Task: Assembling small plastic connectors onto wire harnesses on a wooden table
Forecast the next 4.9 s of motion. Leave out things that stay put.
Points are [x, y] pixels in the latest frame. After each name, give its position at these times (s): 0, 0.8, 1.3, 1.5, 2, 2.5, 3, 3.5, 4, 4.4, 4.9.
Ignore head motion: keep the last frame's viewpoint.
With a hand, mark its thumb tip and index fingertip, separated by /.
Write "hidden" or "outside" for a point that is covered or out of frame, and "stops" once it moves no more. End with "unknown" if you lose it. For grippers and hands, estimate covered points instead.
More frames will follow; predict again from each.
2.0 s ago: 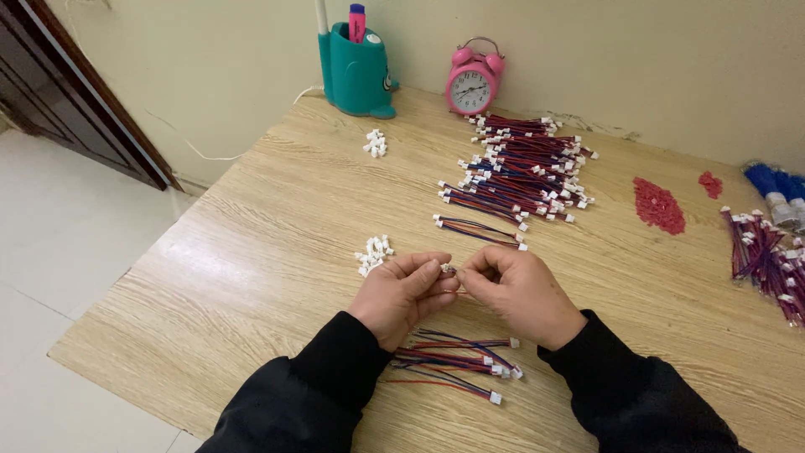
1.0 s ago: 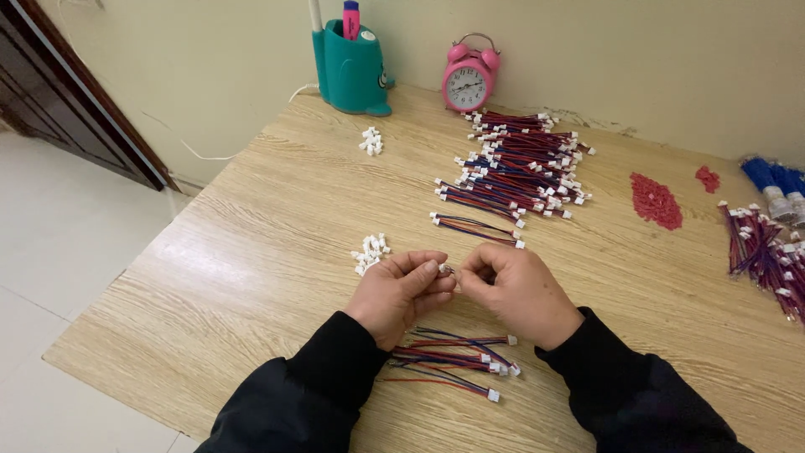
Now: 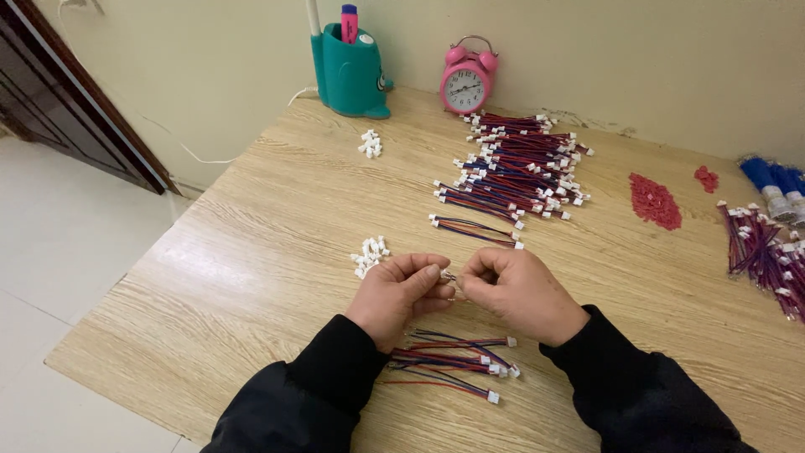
red, blue and black wire harness: [455, 278] [455, 277] [457, 276] [455, 274] [450, 280] [468, 271] [446, 265] [449, 266] [448, 270] [458, 248] [479, 258]
small white plastic connector: [444, 274] [443, 275] [445, 274] [444, 272] [446, 279] [435, 265] [435, 264] [438, 265] [442, 269] [434, 253] [440, 264]
red, blue and black wire harness: [468, 342] [468, 342] [468, 342] [468, 342] [468, 342] [468, 342] [468, 342] [468, 342] [468, 342] [468, 342] [463, 325]
left hand: [438, 271]/[445, 264] [438, 272]/[444, 266] [436, 270]/[444, 265] [438, 270]/[445, 263] [442, 276]/[448, 269] [428, 263]/[435, 257] [429, 260]/[434, 255] [431, 264]/[437, 257] [435, 266]/[441, 260] [433, 256]/[433, 244] [441, 277]/[440, 255]
right hand: [462, 282]/[465, 285] [463, 279]/[465, 282] [462, 280]/[465, 282] [460, 278]/[462, 280] [452, 282]/[455, 283] [456, 271]/[447, 261] [450, 271]/[447, 269] [454, 269]/[459, 271] [449, 272]/[455, 271] [474, 265]/[469, 254] [507, 336]/[509, 326]

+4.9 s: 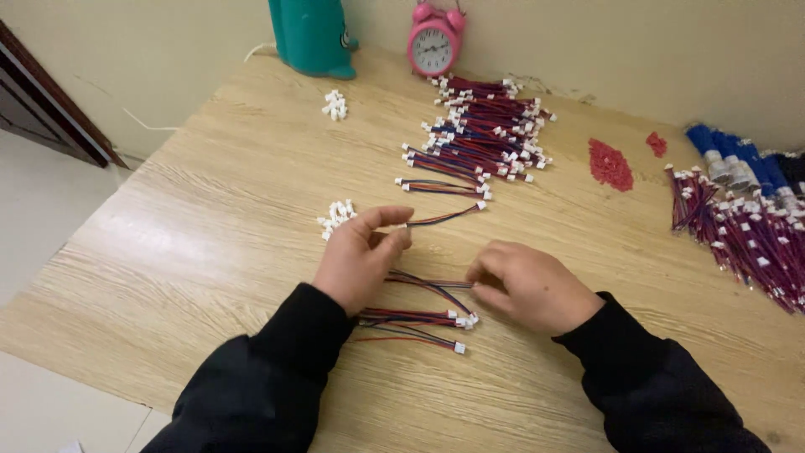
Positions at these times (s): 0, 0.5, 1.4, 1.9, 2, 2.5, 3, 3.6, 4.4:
red, blue and black wire harness: [445, 218] [426, 219] stops
red, blue and black wire harness: [430, 283] [472, 278] [404, 253] [403, 241] [402, 239] stops
left hand: [409, 237]/[408, 215] [459, 278]/[463, 275] [397, 253]/[402, 252] [395, 242]/[397, 238] [393, 241]/[394, 237] [391, 237]/[391, 233] [387, 231]/[390, 232] [387, 231]/[389, 236] [398, 238]/[396, 236]
right hand: [472, 291]/[474, 283] [479, 284]/[475, 280] [410, 252]/[408, 254] [415, 240]/[411, 248] [411, 238]/[407, 245] [411, 237]/[407, 241] [408, 238]/[403, 243] [406, 241]/[404, 240] [405, 239]/[403, 236]

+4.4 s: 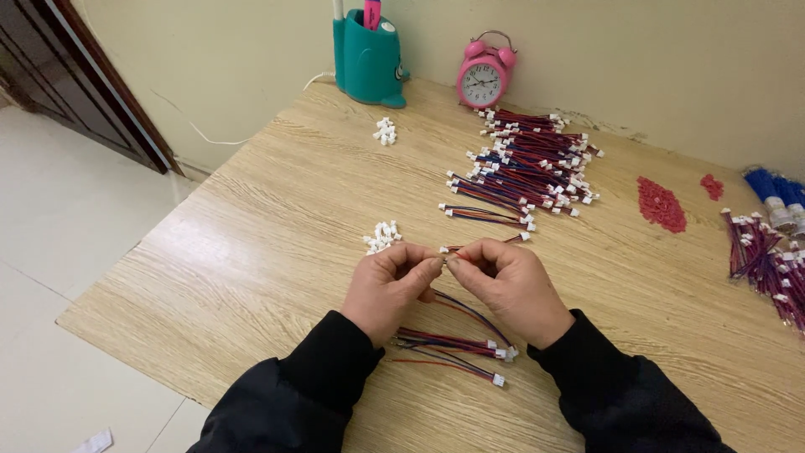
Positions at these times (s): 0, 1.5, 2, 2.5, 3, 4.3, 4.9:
left hand: [442, 262]/[440, 259] [424, 253]/[428, 254] [429, 253]/[433, 259] [432, 260]/[433, 267] [363, 247]/[363, 238] [430, 254]/[436, 249] [431, 251]/[437, 256]
right hand: [449, 263]/[447, 260] [449, 264]/[440, 257] [452, 264]/[446, 265] [453, 266]/[447, 266] [451, 278]/[450, 278] [457, 275]/[455, 274] [457, 271]/[457, 271]

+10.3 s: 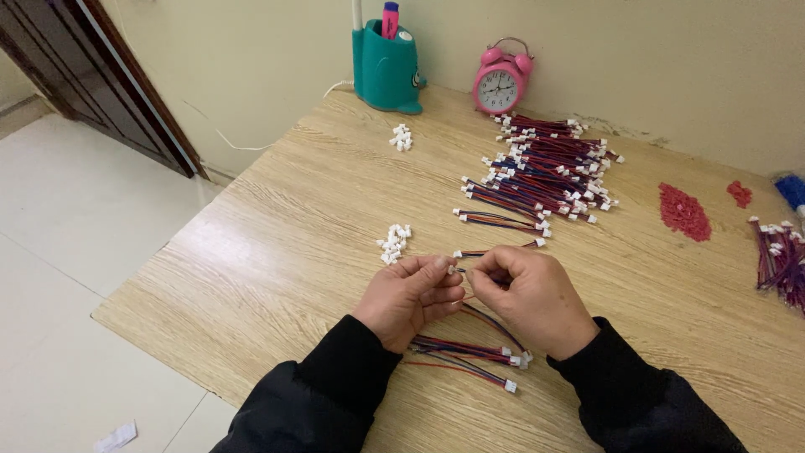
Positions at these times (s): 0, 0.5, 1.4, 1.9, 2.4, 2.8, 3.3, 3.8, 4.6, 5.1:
red, blue and black wire harness: [463, 272] [463, 273] [464, 275] [464, 269] [474, 250] stops
small white plastic connector: [452, 269] [451, 269] [454, 271] [455, 266] [465, 247] stops
left hand: [445, 260]/[454, 263] [446, 261]/[454, 265] [449, 264]/[454, 269] [450, 258]/[453, 261] [462, 236]/[467, 239] [457, 236]/[466, 238] [456, 239]/[465, 239] [462, 240]/[466, 242] stops
right hand: [475, 276]/[474, 277] [471, 279]/[473, 282] [472, 282]/[474, 281] [474, 269]/[473, 270] [483, 255]/[486, 254] [480, 250]/[483, 251] [480, 257]/[481, 253] [479, 258]/[481, 256] [477, 255]/[477, 258] [478, 250]/[477, 252]

